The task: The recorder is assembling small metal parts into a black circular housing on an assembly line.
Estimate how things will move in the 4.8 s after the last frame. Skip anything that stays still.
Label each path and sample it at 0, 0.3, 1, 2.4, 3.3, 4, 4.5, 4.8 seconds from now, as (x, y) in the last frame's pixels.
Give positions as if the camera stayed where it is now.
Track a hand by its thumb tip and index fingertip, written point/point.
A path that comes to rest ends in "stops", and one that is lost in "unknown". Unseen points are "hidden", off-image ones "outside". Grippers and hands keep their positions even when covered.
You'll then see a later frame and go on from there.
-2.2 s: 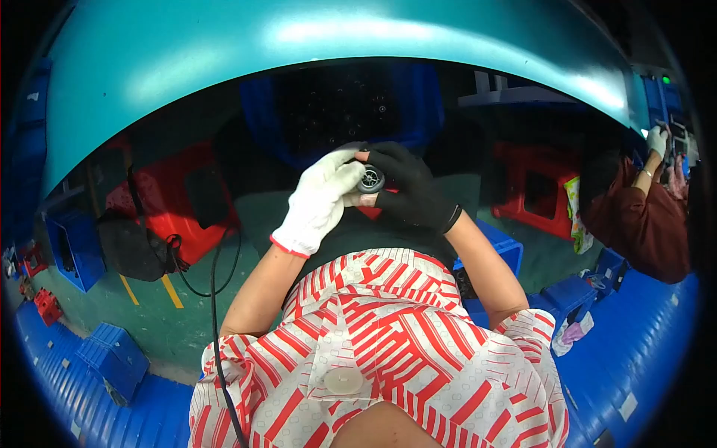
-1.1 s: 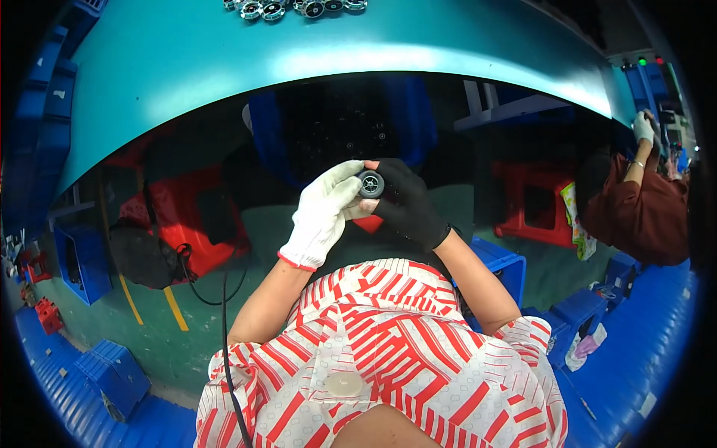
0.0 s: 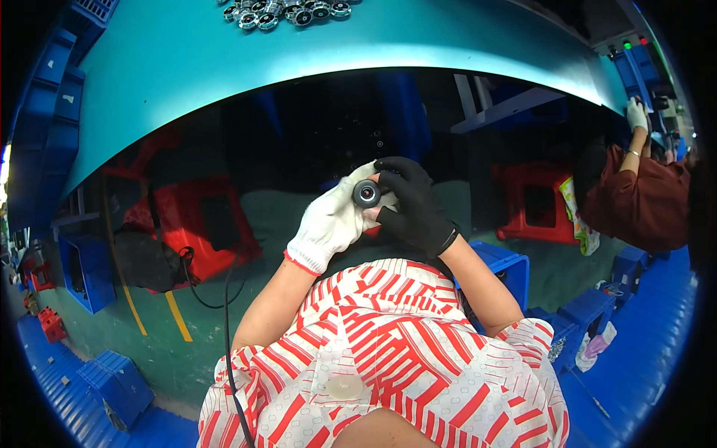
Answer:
black toy wheel with chrome hub: (366, 194) (362, 195) (359, 180) (360, 179) (358, 192) hidden hidden hidden
black rubber tire ring: hidden hidden hidden hidden hidden hidden outside (441, 19)
left hand: (349, 174)/(380, 165) (353, 181)/(375, 167) (359, 179)/(367, 172) (350, 173)/(360, 161) (343, 188)/(354, 168) (318, 172)/(323, 159) (337, 165)/(343, 147) (351, 153)/(356, 148)
right hand: (376, 212)/(378, 182) (372, 214)/(371, 183) (376, 195)/(372, 169) (372, 199)/(370, 180) (357, 213)/(361, 178) (383, 148)/(381, 114) outside (443, 41)/(447, 24)

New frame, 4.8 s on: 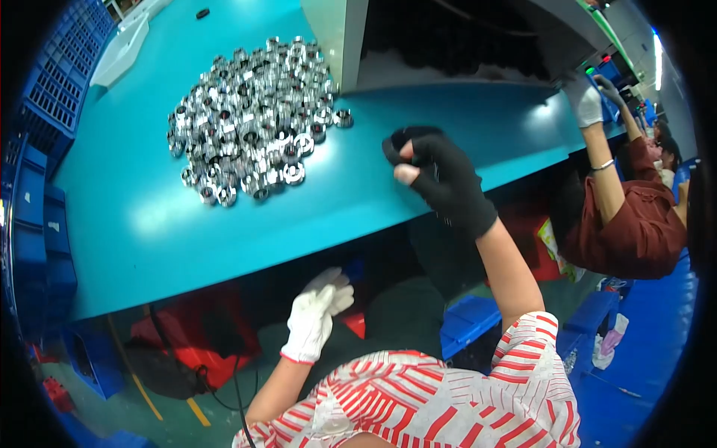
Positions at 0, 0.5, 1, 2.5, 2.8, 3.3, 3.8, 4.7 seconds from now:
black rubber tire ring: (399, 149) (354, 291) (352, 292) (344, 304) (338, 304) (327, 307) (307, 293) (332, 305)
chrome wheel hub: (292, 174) (292, 174) (292, 174) (292, 174) (292, 174) (292, 174) (310, 168) (341, 304)
left hand: (332, 286)/(336, 271) (341, 297)/(343, 276) (338, 300)/(340, 278) (322, 301)/(340, 286) (320, 302)/(341, 285) (311, 300)/(324, 284) (288, 297)/(303, 275) (316, 307)/(323, 287)
right hand: (403, 178)/(405, 155) (366, 308)/(359, 261) (363, 311)/(356, 268) (347, 321)/(341, 289) (343, 321)/(334, 290) (341, 318)/(331, 292) (317, 176)/(317, 156) (352, 313)/(344, 295)

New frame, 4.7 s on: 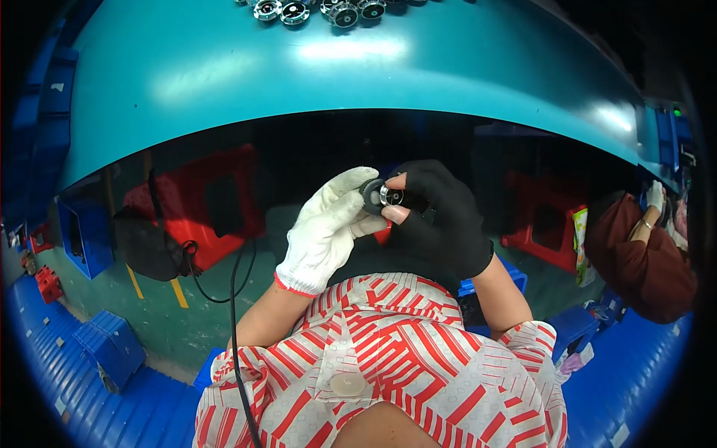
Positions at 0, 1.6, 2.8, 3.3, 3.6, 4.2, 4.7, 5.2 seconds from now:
black rubber tire ring: (374, 196) (358, 214) (379, 198) (380, 202) (380, 204) (385, 201) (379, 206) (376, 201)
chrome wheel hub: (391, 196) (405, 202) (388, 203) (382, 210) (381, 209) hidden hidden (379, 204)
left hand: (356, 192)/(369, 171) (358, 188)/(390, 178) (376, 207)/(378, 183) (388, 219)/(376, 185) (384, 216)/(376, 190) (389, 210)/(381, 183) stops
right hand: (397, 213)/(396, 187) (410, 220)/(413, 191) (393, 217)/(393, 200) (392, 218)/(389, 192) (390, 213)/(389, 195) (390, 214)/(394, 196) (385, 217)/(388, 199) (383, 221)/(385, 189)

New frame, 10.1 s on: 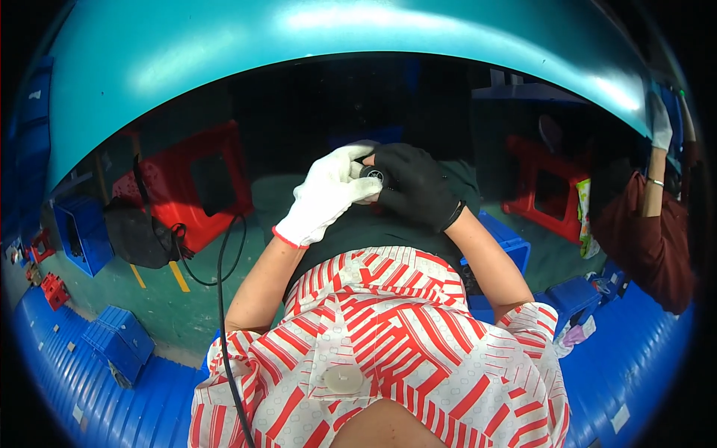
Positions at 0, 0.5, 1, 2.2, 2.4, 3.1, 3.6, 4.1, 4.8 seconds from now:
black rubber tire ring: (373, 176) (375, 168) (364, 163) (356, 151) hidden hidden hidden hidden hidden
chrome wheel hub: (374, 176) (375, 168) (363, 166) (356, 151) hidden hidden hidden hidden hidden
black rubber tire ring: hidden hidden hidden hidden hidden outside (505, 43) (380, 156) (365, 162)
left hand: (380, 182)/(371, 153) (360, 163)/(366, 145) (362, 171)/(365, 140) (353, 160)/(350, 129) (338, 140)/(321, 109) (349, 161)/(346, 139) (368, 164)/(367, 140) (367, 164)/(369, 130) (357, 169)/(355, 131)
right hand: (373, 191)/(374, 164) (375, 189)/(376, 153) (376, 185)/(372, 154) (394, 169)/(390, 146) (418, 155)/(418, 129) unknown

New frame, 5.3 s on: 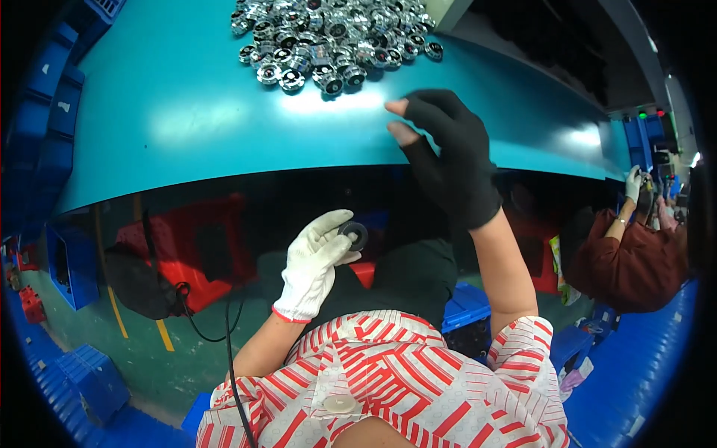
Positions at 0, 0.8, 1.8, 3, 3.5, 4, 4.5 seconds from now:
black rubber tire ring: (353, 236) (351, 236) (353, 233) (361, 240) (355, 246) (357, 251) (360, 245)
chrome wheel hub: (354, 77) (403, 111) (399, 203) (368, 245) (366, 246) stops
left hand: (346, 237)/(346, 213) (344, 238)/(345, 215) (341, 233)/(347, 210) (364, 248)/(353, 221) (370, 256)/(365, 232) (365, 257)/(359, 235) (363, 251)/(358, 232)
right hand: (399, 130)/(394, 110) (411, 117)/(416, 108) (406, 216)/(401, 190) (373, 259)/(370, 229) (375, 256)/(370, 242) (371, 260)/(367, 243) (366, 258)/(365, 233)

